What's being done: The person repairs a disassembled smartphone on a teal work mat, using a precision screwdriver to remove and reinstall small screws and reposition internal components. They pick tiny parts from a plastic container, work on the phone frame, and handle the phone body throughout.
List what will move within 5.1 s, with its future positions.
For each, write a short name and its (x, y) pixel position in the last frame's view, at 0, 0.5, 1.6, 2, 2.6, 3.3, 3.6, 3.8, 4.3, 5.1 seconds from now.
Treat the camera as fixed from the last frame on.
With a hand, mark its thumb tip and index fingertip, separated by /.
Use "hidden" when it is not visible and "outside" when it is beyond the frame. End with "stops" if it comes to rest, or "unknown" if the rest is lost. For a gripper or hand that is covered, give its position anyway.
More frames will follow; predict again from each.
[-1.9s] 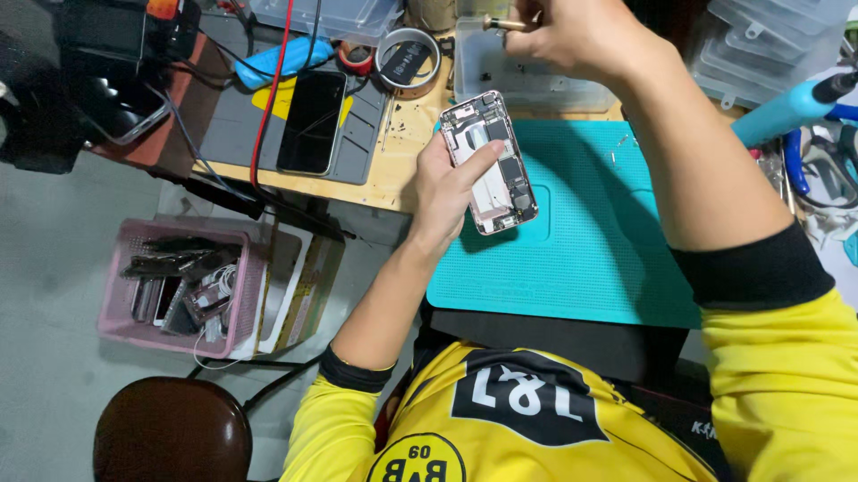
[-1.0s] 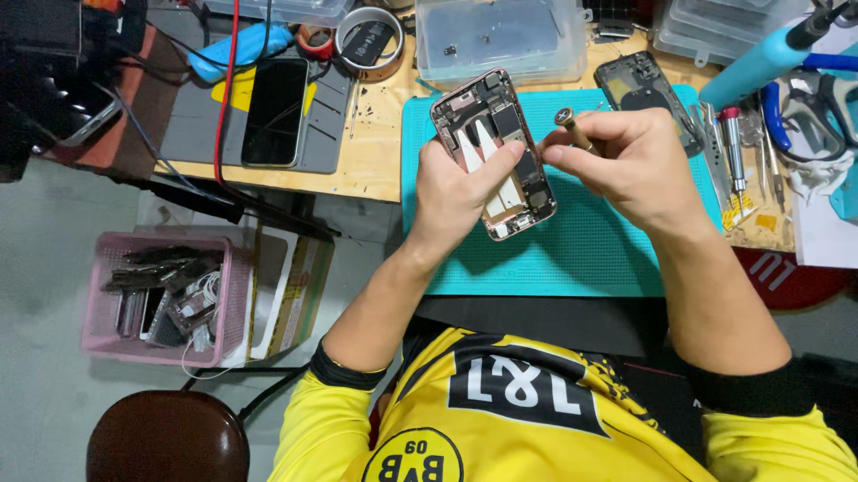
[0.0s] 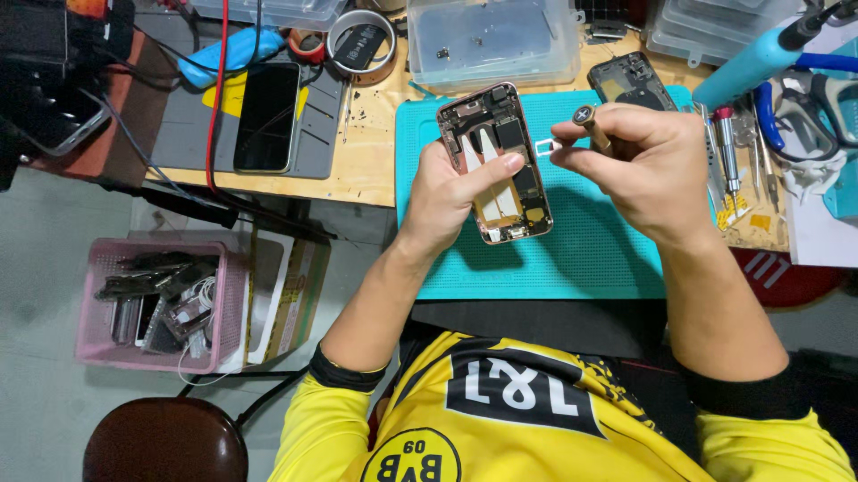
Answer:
open smartphone frame: (495, 163) (493, 157) (479, 150) (458, 130) (425, 115) (476, 105) (505, 122) (513, 150) (523, 178) (508, 183)
gold precision screwdriver: (597, 134) (582, 134) (551, 133) outside (572, 37) (590, 91) (610, 90) (601, 110) (593, 125) (583, 118)
left hand: (514, 159)/(515, 149) (514, 158)/(514, 143) (495, 140)/(493, 131) (447, 111)/(453, 101) (446, 125)/(457, 113) (460, 126)/(473, 85) (458, 131)/(463, 76) (528, 167)/(501, 69) (541, 145)/(530, 78) (511, 130)/(499, 113)
right hand: (568, 153)/(581, 152) (564, 143)/(562, 146) (518, 149)/(512, 135) (538, 7)/outside unknown

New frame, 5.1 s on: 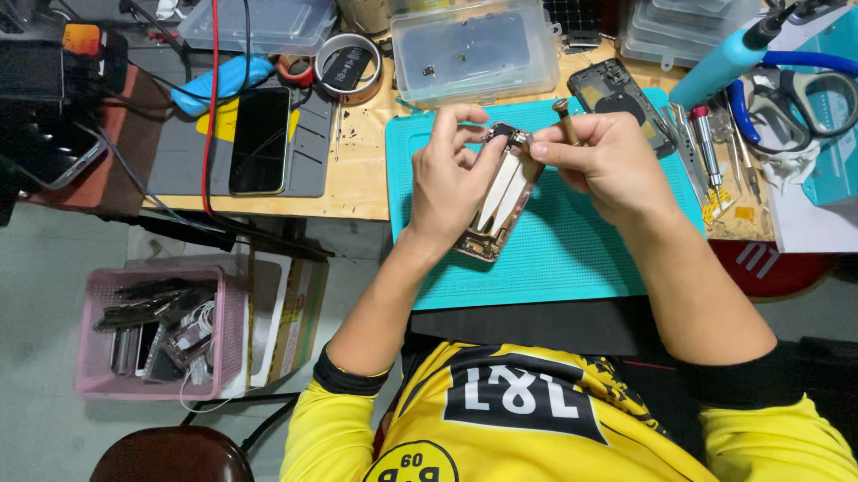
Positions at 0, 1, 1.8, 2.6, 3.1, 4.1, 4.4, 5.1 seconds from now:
open smartphone frame: (499, 191) (492, 201) (496, 199) (497, 201) (497, 203) (493, 203) (487, 204) (484, 206)
gold precision screwdriver: (567, 125) (584, 115) (542, 150) (538, 152) (543, 146) (550, 145) (541, 143) (526, 130)
small metal bracket: (531, 138) (540, 135) (519, 145) (513, 147) (508, 153) (505, 153) (499, 162) (495, 161)
left hand: (499, 140)/(486, 124) (487, 144)/(492, 149) (489, 146)/(491, 150) (487, 148)/(492, 150) (488, 150)/(486, 155) (481, 153)/(479, 155) (484, 157)/(476, 159) (479, 160)/(455, 152)
right hand: (537, 148)/(536, 149) (548, 148)/(544, 136) (526, 162)/(528, 139) (526, 161)/(525, 142) (541, 151)/(533, 126) (522, 168)/(520, 153) (514, 160)/(534, 169) (510, 146)/(526, 153)

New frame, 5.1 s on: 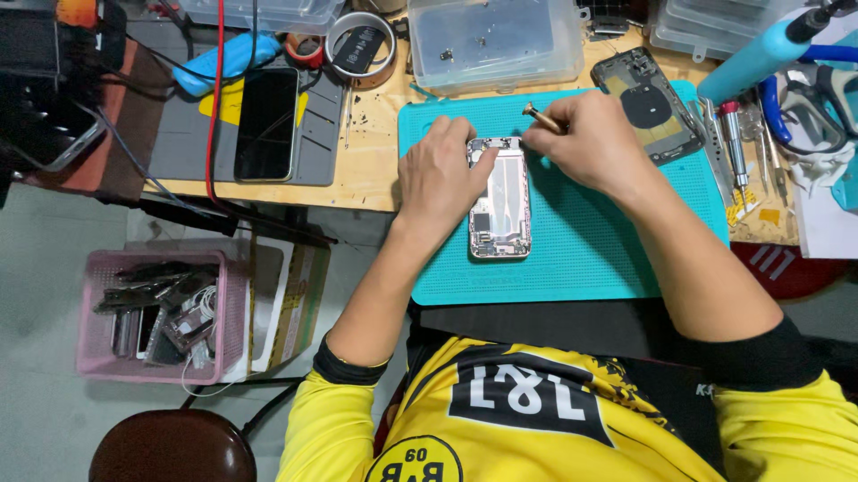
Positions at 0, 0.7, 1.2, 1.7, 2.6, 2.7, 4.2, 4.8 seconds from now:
gold precision screwdriver: (544, 120) (547, 3) (596, 11) (657, 77) (587, 13) (584, 16) (664, 60) (661, 70)
left hand: (493, 151)/(468, 141) (470, 135)/(451, 127) (487, 120)/(476, 102) (544, 146)/(541, 123) (492, 42)/(496, 44) (493, 44)/(495, 42) (547, 123)/(538, 113) (540, 128)/(534, 114)
right hand: (526, 137)/(542, 145) (519, 6)/outside (582, 7)/(592, 7) (637, 77)/(647, 73) (569, 14)/(574, 13) (562, 20)/(568, 18) (659, 54)/(655, 58) (651, 66)/(651, 64)

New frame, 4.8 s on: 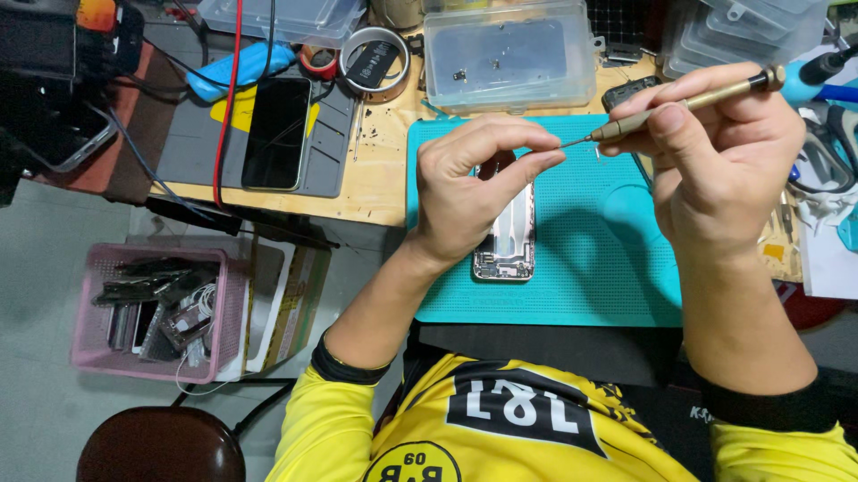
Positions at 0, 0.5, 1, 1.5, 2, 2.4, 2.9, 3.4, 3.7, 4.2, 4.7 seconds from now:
gold precision screwdriver: (677, 108) (675, 112) (675, 113) (672, 115) (636, 119) (593, 138) (572, 148) (558, 147) (554, 140) (562, 140) (551, 145)
left hand: (553, 158)/(548, 144) (551, 157)/(547, 147) (549, 159)/(546, 148) (549, 158)/(544, 146) (508, 167)/(513, 152) (506, 200)/(519, 175) (505, 200)/(520, 175) (506, 199)/(516, 177) (507, 196)/(517, 177) (508, 193)/(514, 177) (506, 192)/(509, 180)
right hand: (668, 105)/(668, 101) (664, 109)/(666, 104) (661, 110)/(666, 107) (657, 113)/(664, 108) (615, 123)/(628, 107) (572, 151)/(599, 105) (555, 160)/(574, 111) (547, 160)/(550, 114) (544, 159)/(547, 104) (556, 151)/(559, 102) (538, 159)/(538, 112)

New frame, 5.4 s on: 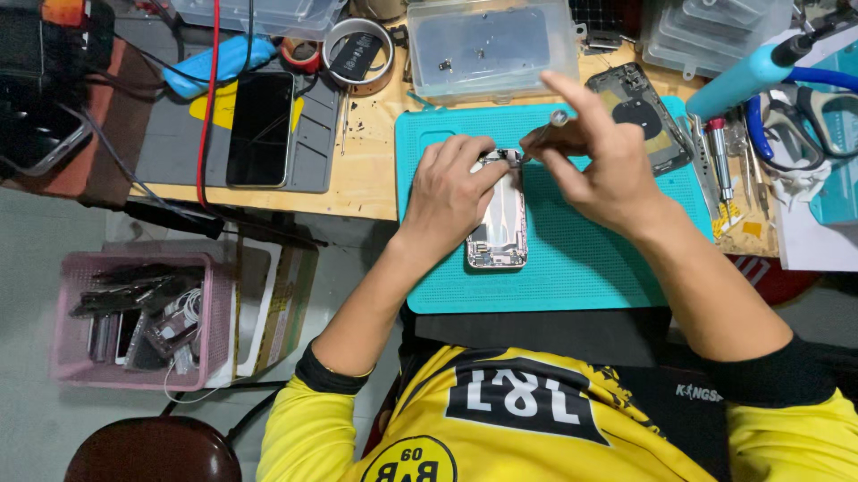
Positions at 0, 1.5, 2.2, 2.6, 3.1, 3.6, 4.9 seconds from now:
gold precision screwdriver: (544, 134) (488, 0) (617, 51) (625, 79) (645, 95) (643, 101) (528, 128)
left hand: (496, 183)/(503, 166) (451, 136)/(452, 123) (514, 130)/(500, 100) (531, 141)/(522, 128) (533, 146)/(523, 136) (531, 147)/(524, 138) (476, 178)/(474, 154)
right hand: (547, 150)/(550, 85) outside (619, 41)/(616, 55) (630, 66)/(628, 81) (642, 90)/(642, 92) (639, 95)/(641, 97) (514, 140)/(522, 125)

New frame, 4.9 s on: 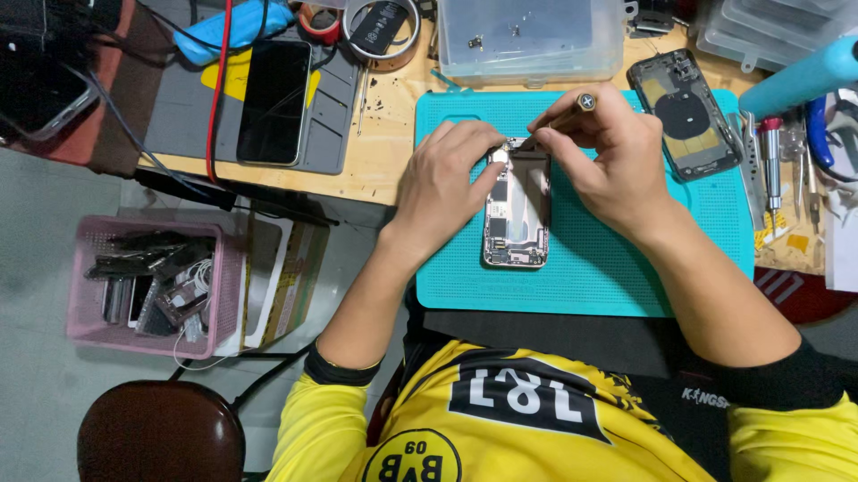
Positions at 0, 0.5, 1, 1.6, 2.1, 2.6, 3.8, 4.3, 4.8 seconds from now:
gold precision screwdriver: (563, 116) (544, 118) (526, 120) (518, 124) (518, 126) (553, 106) (578, 127) (565, 134) (567, 130)
left hand: (501, 168)/(500, 142) (499, 167)/(497, 145) (493, 170)/(491, 147) (492, 169)/(493, 146) (499, 166)/(494, 144) (500, 164)/(496, 141) (488, 198)/(500, 175) stops
right hand: (545, 129)/(557, 113) (532, 141)/(545, 79) (503, 134)/(509, 91) (515, 139)/(515, 94) (521, 139)/(505, 99) (541, 126)/(549, 68) (548, 139)/(560, 130) (533, 150)/(547, 140) (534, 143)/(550, 131)

